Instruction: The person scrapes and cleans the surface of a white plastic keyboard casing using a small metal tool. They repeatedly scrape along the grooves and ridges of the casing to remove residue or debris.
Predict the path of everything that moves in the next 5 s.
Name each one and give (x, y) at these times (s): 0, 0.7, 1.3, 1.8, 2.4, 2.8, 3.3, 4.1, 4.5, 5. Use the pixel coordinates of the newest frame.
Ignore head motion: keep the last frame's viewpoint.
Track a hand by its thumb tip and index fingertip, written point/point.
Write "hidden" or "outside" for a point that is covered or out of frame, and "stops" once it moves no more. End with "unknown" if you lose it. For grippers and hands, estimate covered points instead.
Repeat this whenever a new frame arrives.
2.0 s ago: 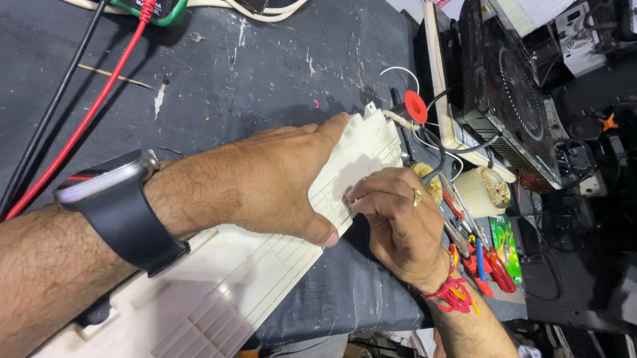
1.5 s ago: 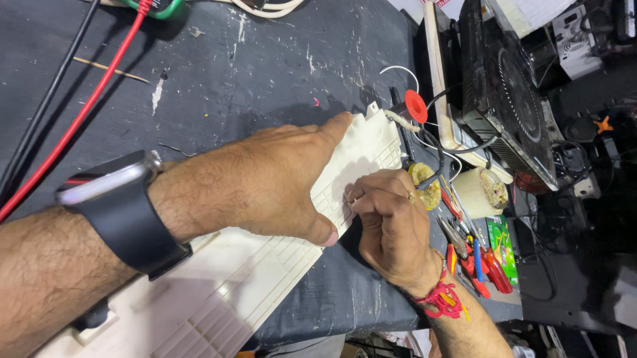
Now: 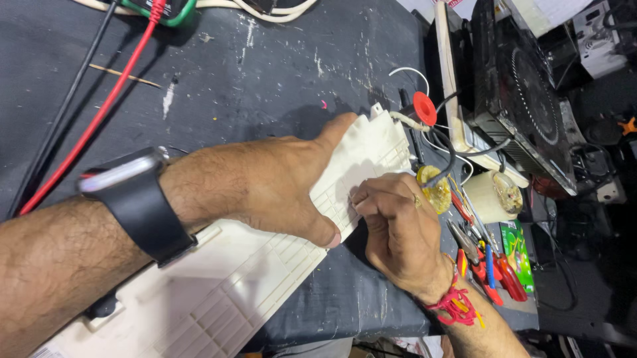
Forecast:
white plastic casing: (251, 248) (253, 245) (247, 246) (250, 244) (247, 242) (247, 243) (248, 244) (250, 245) (237, 247) (245, 245)
right hand: (359, 191)/(366, 194) (358, 189)/(368, 189) (352, 188)/(360, 192) (354, 186)/(362, 187) (353, 191)/(361, 192) (357, 190)/(366, 191) (357, 192)/(366, 193) (356, 192)/(365, 192) (348, 198)/(354, 194) (355, 198)/(358, 196)

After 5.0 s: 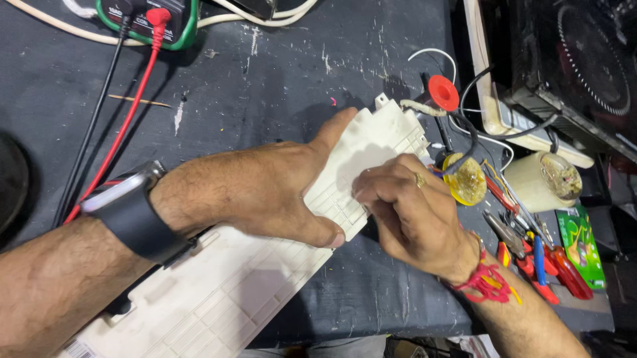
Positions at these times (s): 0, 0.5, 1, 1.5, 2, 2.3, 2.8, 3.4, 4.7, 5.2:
small metal blade: (363, 207) (356, 202) (356, 203) (358, 201) (354, 206) (357, 203) (366, 188) (355, 202) (350, 193) (354, 198)
left hand: (343, 247)/(334, 105) (334, 244)/(325, 111) (339, 243)/(328, 105) (340, 242)/(327, 106) (339, 247)/(333, 110) (335, 246)/(324, 112) (335, 237)/(331, 105) (335, 240)/(322, 109) (334, 239)/(321, 110) (333, 266)/(327, 110)
right hand: (361, 193)/(358, 192) (360, 202)/(369, 200) (368, 203)/(380, 194) (363, 199)/(375, 192) (358, 192)/(364, 191) (364, 195)/(368, 195) (377, 194)/(388, 178) (368, 210)/(364, 196) (359, 192)/(372, 177) (359, 190)/(366, 191)

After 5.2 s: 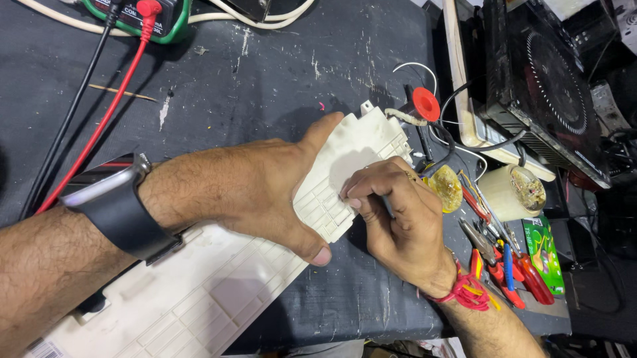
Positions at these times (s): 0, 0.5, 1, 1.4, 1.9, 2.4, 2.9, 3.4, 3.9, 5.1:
left hand: (321, 266)/(320, 114) (322, 260)/(317, 111) (322, 261)/(315, 114) (323, 262)/(322, 111) (322, 262)/(318, 112) (328, 263)/(321, 114) (319, 257)/(315, 115) (330, 261)/(327, 110) (327, 257)/(318, 111) (315, 253)/(310, 110)
right hand: (349, 192)/(356, 192) (353, 193)/(352, 195) (350, 186)/(350, 190) (352, 199)/(354, 199) (357, 193)/(354, 193) (350, 189)/(350, 188) (352, 195)/(360, 196) (361, 201)/(357, 197) (358, 204)/(351, 196) (361, 211)/(352, 201)

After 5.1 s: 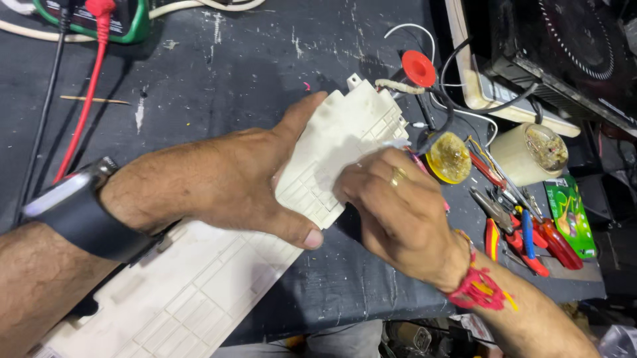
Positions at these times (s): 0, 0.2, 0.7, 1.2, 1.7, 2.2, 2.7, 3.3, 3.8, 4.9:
white plastic casing: (234, 241) (239, 243) (245, 244) (236, 244) (236, 242) (241, 244) (243, 244) (245, 244) (244, 246) (263, 245)
left hand: (319, 245)/(304, 97) (328, 248)/(312, 93) (335, 254)/(320, 84) (323, 246)/(306, 98) (323, 245)/(309, 96) (328, 251)/(306, 96) (322, 250)/(310, 93) (328, 250)/(312, 93) (318, 247)/(303, 103) (339, 252)/(321, 96)
right hand: (364, 198)/(351, 189) (363, 195)/(345, 187) (362, 190)/(339, 182) (363, 197)/(351, 190) (375, 210)/(357, 196) (364, 207)/(347, 191) (366, 202)/(347, 190) (350, 194)/(336, 184) (365, 206)/(352, 189) (363, 203)/(347, 181)

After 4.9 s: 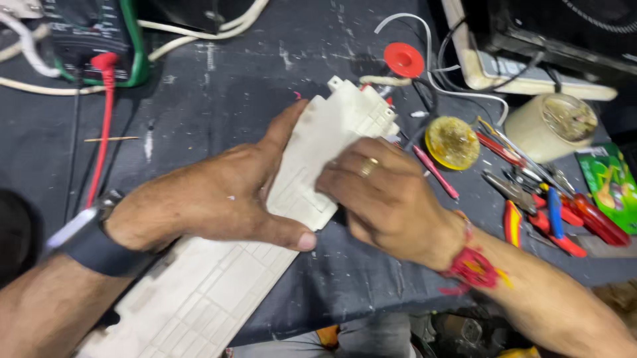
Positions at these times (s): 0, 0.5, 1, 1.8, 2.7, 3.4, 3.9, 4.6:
white plastic casing: (244, 253) (233, 254) stops
small metal blade: hidden (329, 176) (311, 183) (310, 191) (309, 190) hidden hidden hidden
left hand: (318, 252)/(288, 100) (304, 247)/(287, 95) (322, 249)/(301, 84) (309, 252)/(278, 114) (304, 236)/(284, 102) (307, 238)/(283, 107) (313, 235)/(292, 103) (290, 232)/(274, 109)
right hand: (338, 200)/(311, 182) (349, 182)/(347, 170) (329, 187)/(324, 180) (319, 195)/(320, 186) (342, 188)/(322, 187) (340, 194)/(316, 188) (354, 195)/(327, 192) (334, 200)/(310, 190)

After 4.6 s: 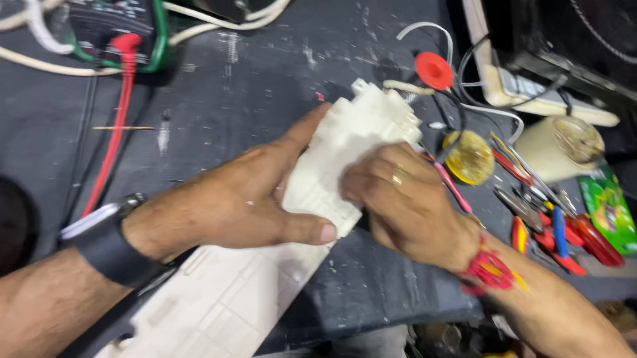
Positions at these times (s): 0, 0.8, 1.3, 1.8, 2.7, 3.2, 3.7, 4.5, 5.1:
small metal blade: hidden hidden hidden hidden (340, 185) (341, 187) (327, 189) (341, 182) (335, 201)
left hand: (319, 234)/(307, 108) (327, 236)/(310, 100) (346, 235)/(321, 88) (332, 231)/(309, 105) (334, 234)/(308, 108) (336, 237)/(302, 116) (326, 238)/(301, 106) (319, 248)/(305, 104) (323, 253)/(306, 102)
right hand: (364, 205)/(345, 193) (368, 193)/(347, 189) (369, 205)/(352, 193) (366, 207)/(348, 189) (356, 183)/(358, 182) (350, 187)/(355, 184) (337, 186)/(344, 182) (350, 181)/(354, 175) (344, 202)/(343, 194)

